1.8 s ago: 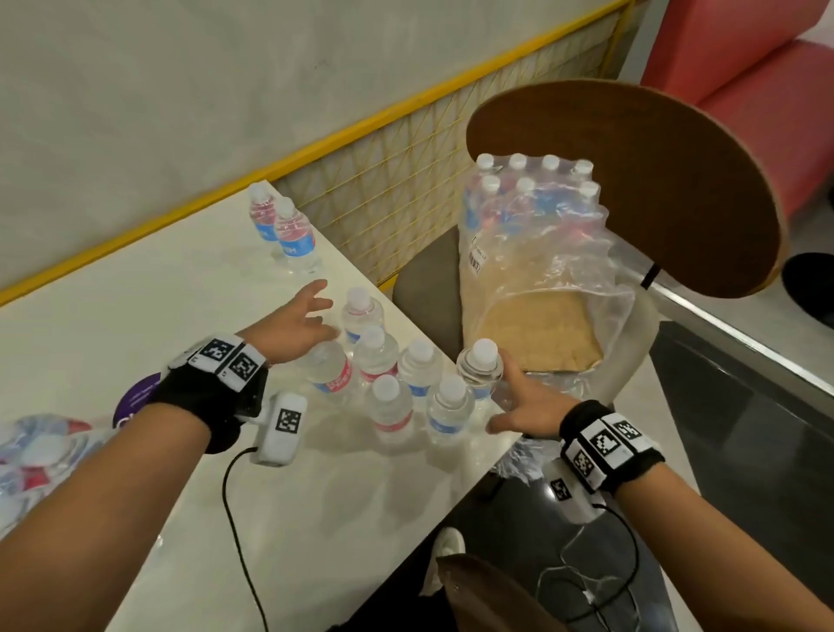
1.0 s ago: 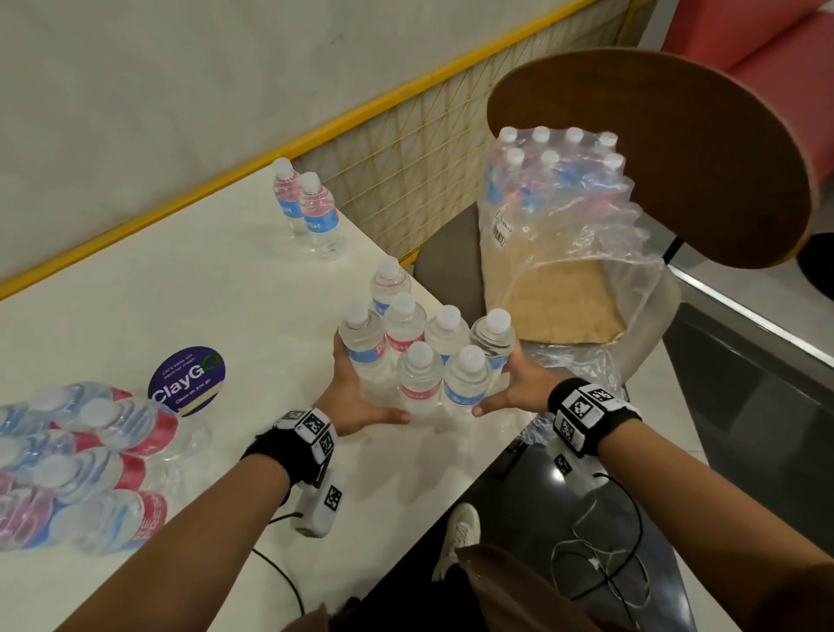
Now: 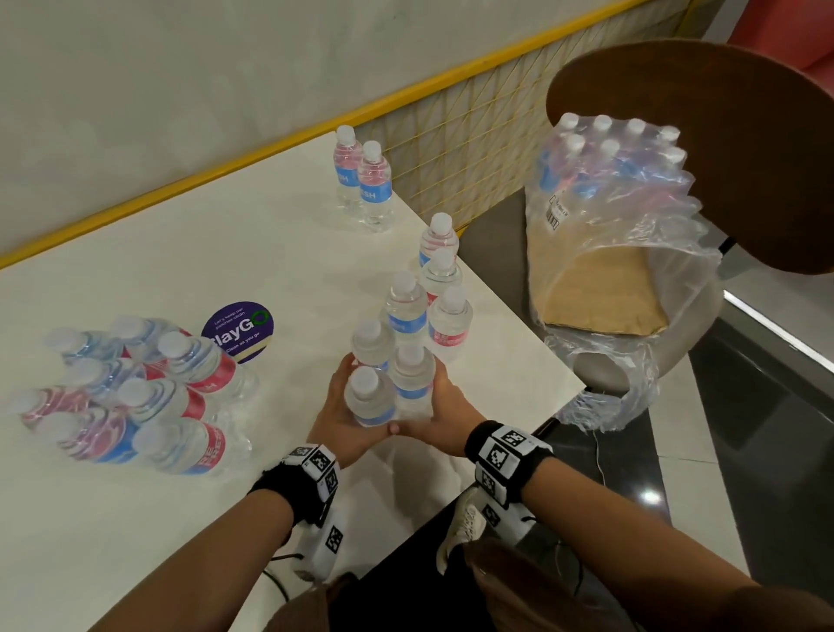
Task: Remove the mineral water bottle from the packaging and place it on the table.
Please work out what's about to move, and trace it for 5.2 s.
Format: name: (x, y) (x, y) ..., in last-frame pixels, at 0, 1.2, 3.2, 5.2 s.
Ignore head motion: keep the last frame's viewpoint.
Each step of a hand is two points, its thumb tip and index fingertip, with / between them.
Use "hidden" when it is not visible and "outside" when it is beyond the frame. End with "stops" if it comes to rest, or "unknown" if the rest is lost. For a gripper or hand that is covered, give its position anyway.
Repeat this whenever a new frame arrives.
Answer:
small clear water bottle: (450, 322) (449, 322) (386, 285) (386, 285)
small clear water bottle: (602, 171) (602, 171) (602, 171) (598, 198)
clear plastic packaging with cardboard base: (610, 245) (610, 245) (610, 245) (625, 209)
left hand: (398, 426)/(354, 360) (494, 283)/(475, 236) (423, 266)/(404, 251) (560, 245)/(581, 211)
right hand: (386, 428)/(413, 350) (443, 351)/(486, 283) (524, 308)/(533, 275) (574, 220)/(569, 228)

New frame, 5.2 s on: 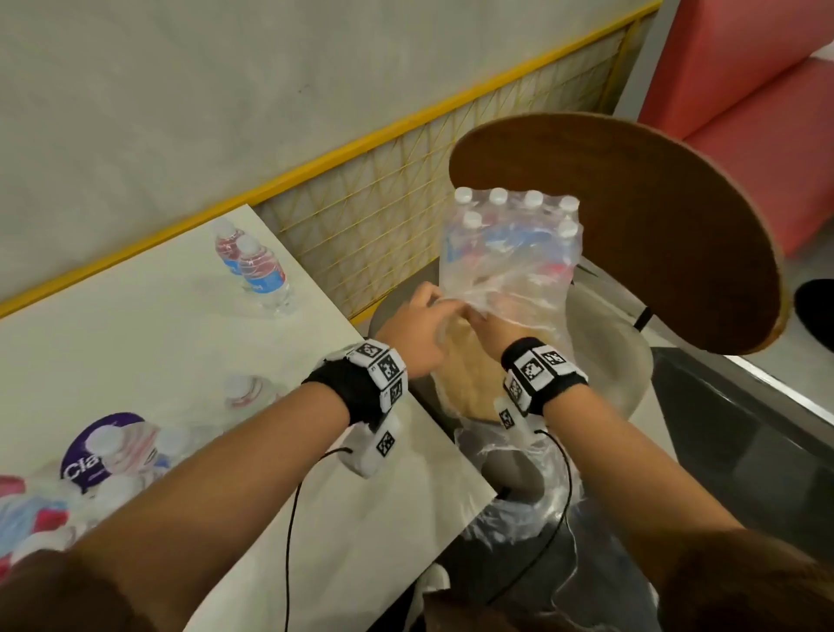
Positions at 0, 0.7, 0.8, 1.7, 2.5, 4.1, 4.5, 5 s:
small clear water bottle: (495, 280) (339, 440) (322, 448) hidden hidden hidden hidden hidden
small clear water bottle: (563, 251) (563, 251) (563, 251) (563, 251) (509, 312) hidden hidden hidden
small clear water bottle: (470, 242) (470, 242) (470, 242) (470, 242) (470, 242) (470, 245) (478, 275) (488, 316)
clear plastic packaging with cardboard base: (506, 306) (488, 342) (488, 342) (518, 314) (514, 307) (506, 310) stops
left hand: (444, 346)/(466, 305) (367, 460)/(384, 416) (345, 453)/(358, 414) (457, 309)/(488, 274) (466, 294)/(492, 264) (424, 324)/(453, 305) (444, 379)/(463, 362) (448, 378)/(451, 337)
right hand: (464, 311)/(467, 314) (331, 421)/(343, 407) (312, 421)/(321, 414) (519, 284)/(532, 279) (500, 317)/(507, 298) (493, 317)/(488, 297) unknown

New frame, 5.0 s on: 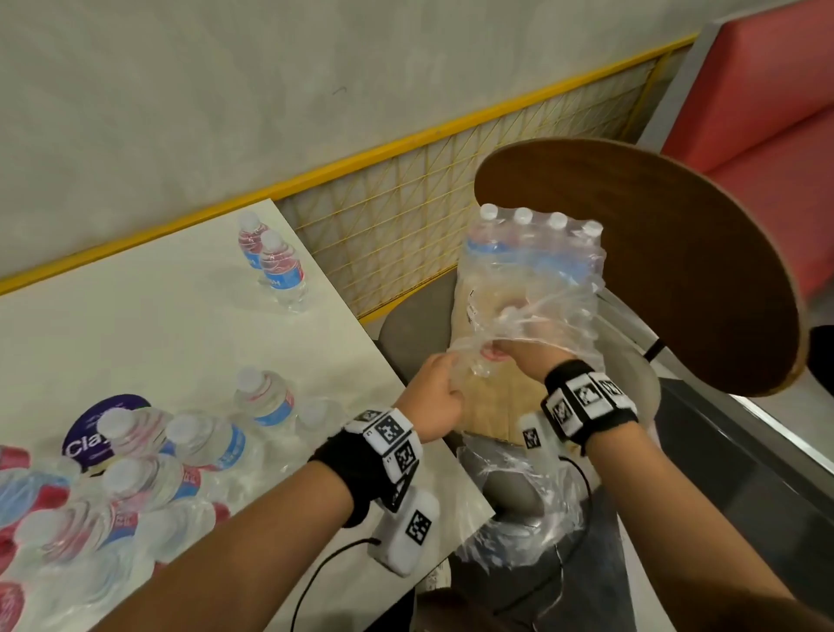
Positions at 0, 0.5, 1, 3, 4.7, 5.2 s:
small clear water bottle: (503, 334) (441, 472) hidden hidden hidden hidden
small clear water bottle: (521, 240) (521, 240) (521, 240) (497, 323) hidden hidden
clear plastic packaging with cardboard base: (524, 332) (524, 340) (524, 341) (524, 324) (523, 323) (521, 306)
left hand: (460, 392)/(466, 350) (432, 380)/(448, 358) (410, 373)/(436, 340) (460, 325)/(487, 300) (477, 297)/(483, 296) (462, 257)/(476, 267)
right hand: (495, 344)/(503, 341) (427, 495)/(416, 445) (327, 497)/(345, 437) (486, 328)/(488, 319) (486, 366)/(476, 368) unknown

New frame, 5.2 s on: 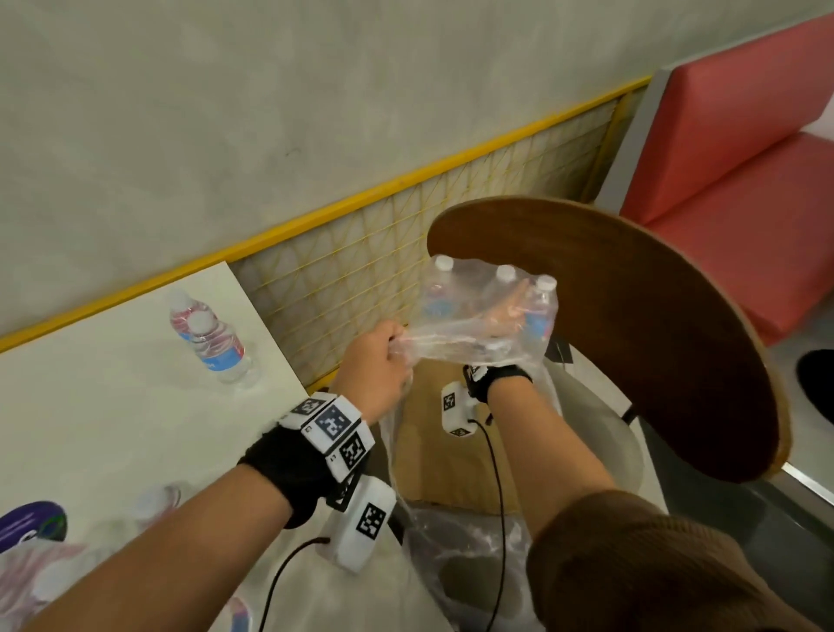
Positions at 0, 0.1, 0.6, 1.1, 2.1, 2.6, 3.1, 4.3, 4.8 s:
small clear water bottle: (500, 297) (491, 322) (452, 419) (378, 576) hidden hidden hidden hidden hidden
small clear water bottle: (540, 310) (540, 310) (540, 310) (540, 310) (535, 307) (486, 382) (422, 482) hidden hidden
small clear water bottle: (439, 292) (439, 292) (439, 292) (439, 292) (439, 292) (439, 292) (439, 292) (439, 292) (457, 343)
clear plastic packaging with cardboard base: (476, 381) (475, 378) (476, 393) (479, 409) (479, 378) (477, 390) (476, 405) (467, 390) (467, 380)
left hand: (396, 342)/(410, 354) (397, 345)/(413, 358) (399, 376)/(415, 376) (400, 403)/(413, 388) (427, 332)/(438, 346) (422, 346)/(436, 357) (398, 387)/(408, 391) (393, 367)/(407, 375) (408, 392)/(396, 389)

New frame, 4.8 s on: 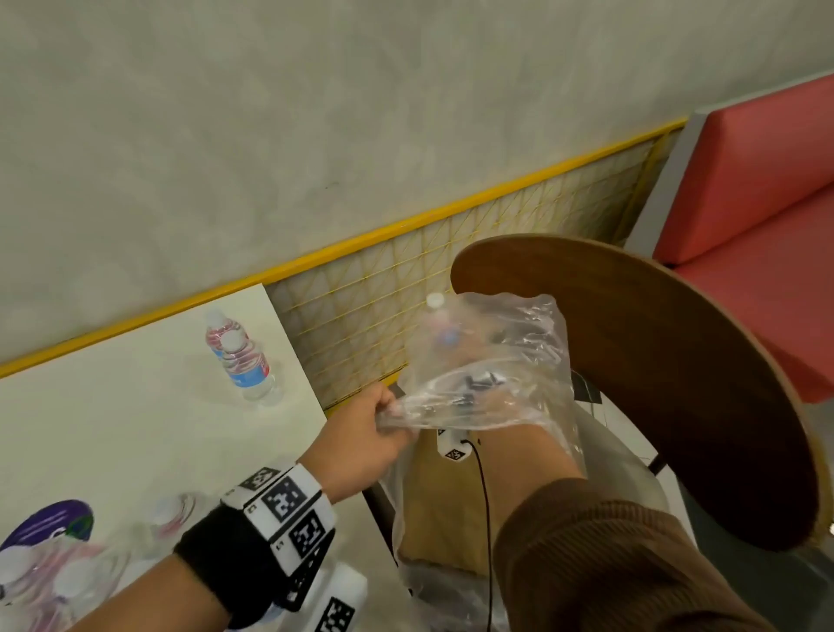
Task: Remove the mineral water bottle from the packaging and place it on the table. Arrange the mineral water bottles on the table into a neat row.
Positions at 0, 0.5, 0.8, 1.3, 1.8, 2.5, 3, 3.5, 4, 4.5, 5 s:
small clear water bottle: (475, 380) (493, 434) (501, 524) outside (302, 630) outside outside outside stops
clear plastic packaging with cardboard base: (482, 414) (511, 423) stops
left hand: (419, 423)/(407, 419) (462, 447)/(466, 436) (493, 482)/(478, 415) (318, 475)/(331, 409) (107, 575)/(144, 494) (26, 618)/(49, 538) outside outside outside outside outside

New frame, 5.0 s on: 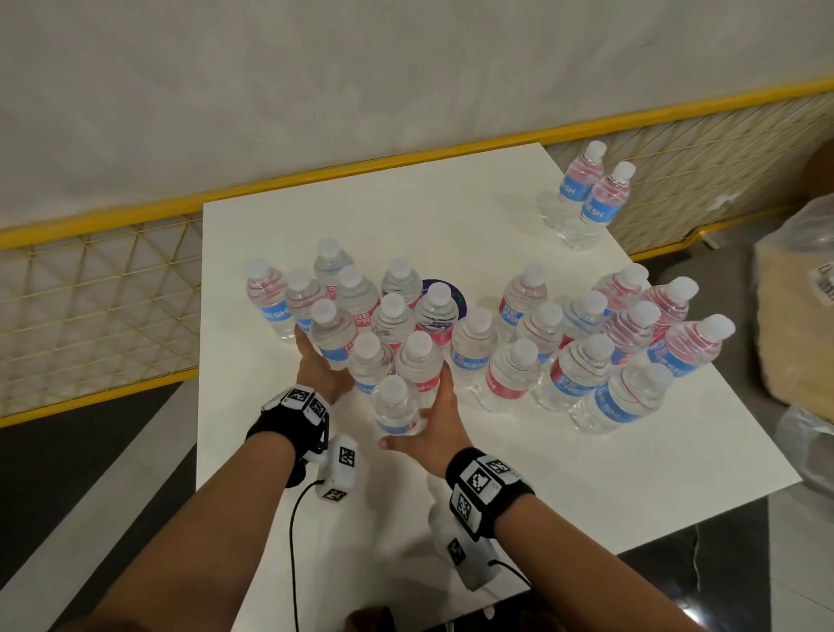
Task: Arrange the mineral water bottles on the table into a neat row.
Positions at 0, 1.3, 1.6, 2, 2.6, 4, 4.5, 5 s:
small clear water bottle: (509, 374) (509, 374) (509, 374) (496, 367) (430, 383) (390, 386) (339, 359) (319, 340)
small clear water bottle: (370, 365) (353, 347) (353, 347) (353, 347) (353, 347) (358, 349) (346, 320) (344, 307)
small clear water bottle: (575, 371) (575, 371) (575, 371) (556, 360) (493, 367) (440, 379) (381, 384) (363, 367)
small clear water bottle: (418, 366) (406, 352) (406, 352) (406, 352) (406, 352) (404, 344) (399, 341) (393, 335)
small clear water bottle: (396, 407) (377, 393) (377, 393) (377, 393) (377, 393) (314, 370) (291, 359) (273, 346)
small clear water bottle: (623, 397) (623, 397) (623, 395) (590, 401) (494, 419) (421, 429) (346, 413) (328, 399)
small clear water bottle: (334, 334) (324, 317) (324, 317) (324, 317) (324, 317) (324, 317) (302, 308) (295, 302)
small clear water bottle: (306, 300) (311, 275) stops
small clear water bottle: (270, 295) (282, 260) stops
small clear water bottle: (392, 323) (386, 307) stops
small clear water bottle: (356, 296) (352, 279) stops
left hand: (369, 375)/(302, 328) (378, 421)/(351, 412) (426, 417)/(406, 415) (542, 400)/(477, 367) (455, 414)/(407, 414) (400, 423)/(287, 378) (338, 396)/(293, 335) (286, 409)/(271, 415)
right hand: (367, 444)/(434, 355) (541, 468)/(556, 465) (600, 429)/(633, 386) (566, 438)/(568, 356) (484, 462)/(512, 358) (415, 469)/(458, 370) (334, 454)/(396, 373) (355, 439)/(410, 373)

